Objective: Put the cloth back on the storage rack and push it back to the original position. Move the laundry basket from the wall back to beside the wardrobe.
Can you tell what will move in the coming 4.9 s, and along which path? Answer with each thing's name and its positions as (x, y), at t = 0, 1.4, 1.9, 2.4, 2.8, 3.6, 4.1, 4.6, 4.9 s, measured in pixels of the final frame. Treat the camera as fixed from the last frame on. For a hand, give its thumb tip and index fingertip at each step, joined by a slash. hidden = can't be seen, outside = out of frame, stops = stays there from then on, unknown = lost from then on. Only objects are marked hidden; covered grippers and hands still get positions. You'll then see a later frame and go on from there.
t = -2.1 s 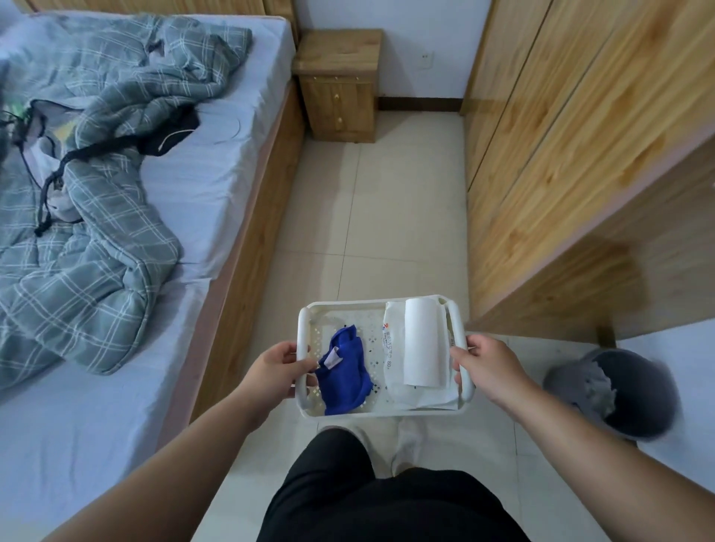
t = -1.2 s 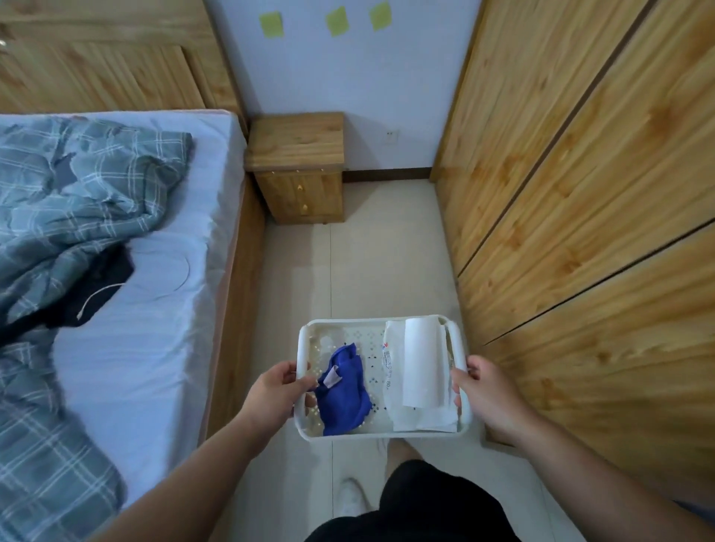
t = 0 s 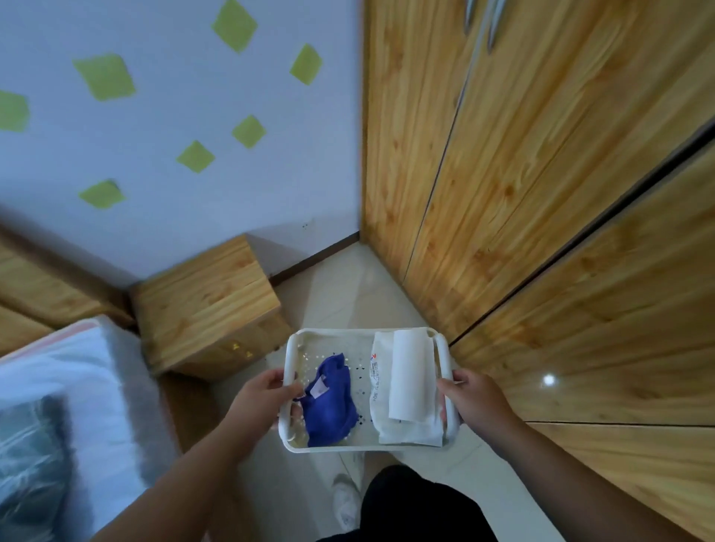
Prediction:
white tiered storage rack: (369, 389) (410, 285) (417, 283) (412, 284) (412, 284) hidden hidden hidden hidden
left hand: (300, 392)/(301, 380) (389, 241)/(389, 247) (396, 243)/(397, 248) (389, 246)/(384, 253) (411, 332)/(402, 339) outside outside outside outside
right hand: (441, 384)/(440, 397) (440, 316)/(433, 314) (443, 312)/(440, 313) (423, 361)/(420, 346) (398, 538)/(382, 529) outside outside unknown

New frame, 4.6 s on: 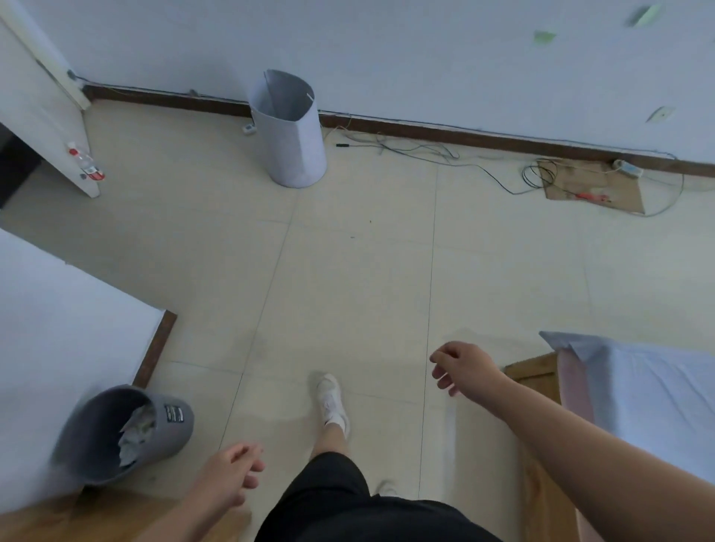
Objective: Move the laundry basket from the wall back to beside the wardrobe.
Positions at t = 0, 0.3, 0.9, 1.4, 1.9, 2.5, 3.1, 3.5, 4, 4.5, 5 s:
gray fabric laundry basket: (288, 129) (288, 129) (288, 129) (288, 129) (288, 129) (288, 129) (286, 133) (274, 104) (254, 87) (256, 112) (279, 156)
left hand: (259, 449)/(262, 464) (256, 310)/(260, 318) (276, 147)/(282, 153) (253, 108)/(258, 113) (238, 32)/(245, 36) (251, 70)/(255, 71) (246, 105)/(249, 109) (223, 71)/(227, 76) (205, 45)/(212, 55) (260, 81)/(257, 82) (322, 128)/(309, 127)
right hand: (439, 359)/(434, 367) (422, 294)/(417, 301) (410, 158)/(407, 164) (352, 64)/(350, 70) (350, 50)/(349, 54) (310, 58)/(309, 63) (310, 88)/(311, 91) (298, 43)/(298, 44) (264, 5)/(267, 4) (226, 20)/(229, 15) (211, 68)/(211, 58)

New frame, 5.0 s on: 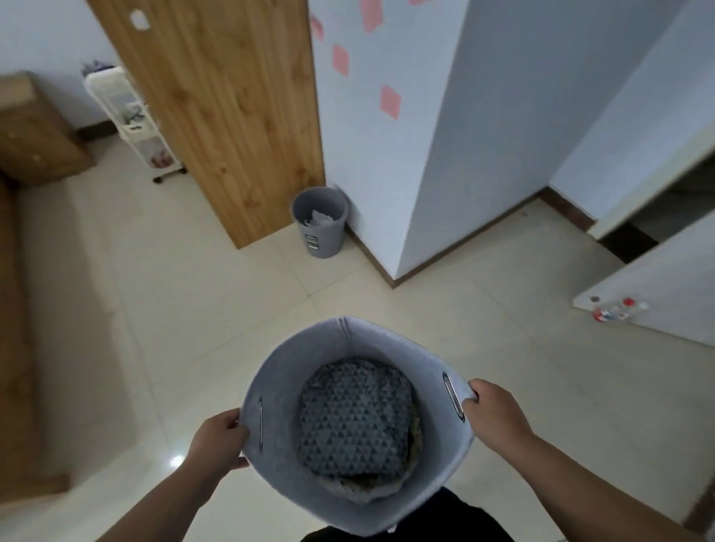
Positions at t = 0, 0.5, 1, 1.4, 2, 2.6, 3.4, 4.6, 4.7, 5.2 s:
gray fabric laundry basket: (356, 425) (298, 355) (210, 305) (138, 269) (66, 193) (20, 140) (17, 88) (110, 126) (115, 130) (125, 140)
left hand: (239, 442)/(262, 431) (190, 397)/(212, 386) (109, 351)/(126, 357) (32, 314)/(50, 300) outside outside outside (74, 127)/(87, 123) (79, 131)/(92, 127) (92, 137)/(101, 138)
right hand: (476, 404)/(480, 409) (380, 302)/(385, 302) (275, 243)/(277, 244) (203, 209)/(202, 208) (135, 147)/(132, 140) (84, 106)/(80, 104) (76, 73)/(73, 71) (143, 125)/(141, 128) (147, 129)/(147, 133) (157, 142)/(161, 146)

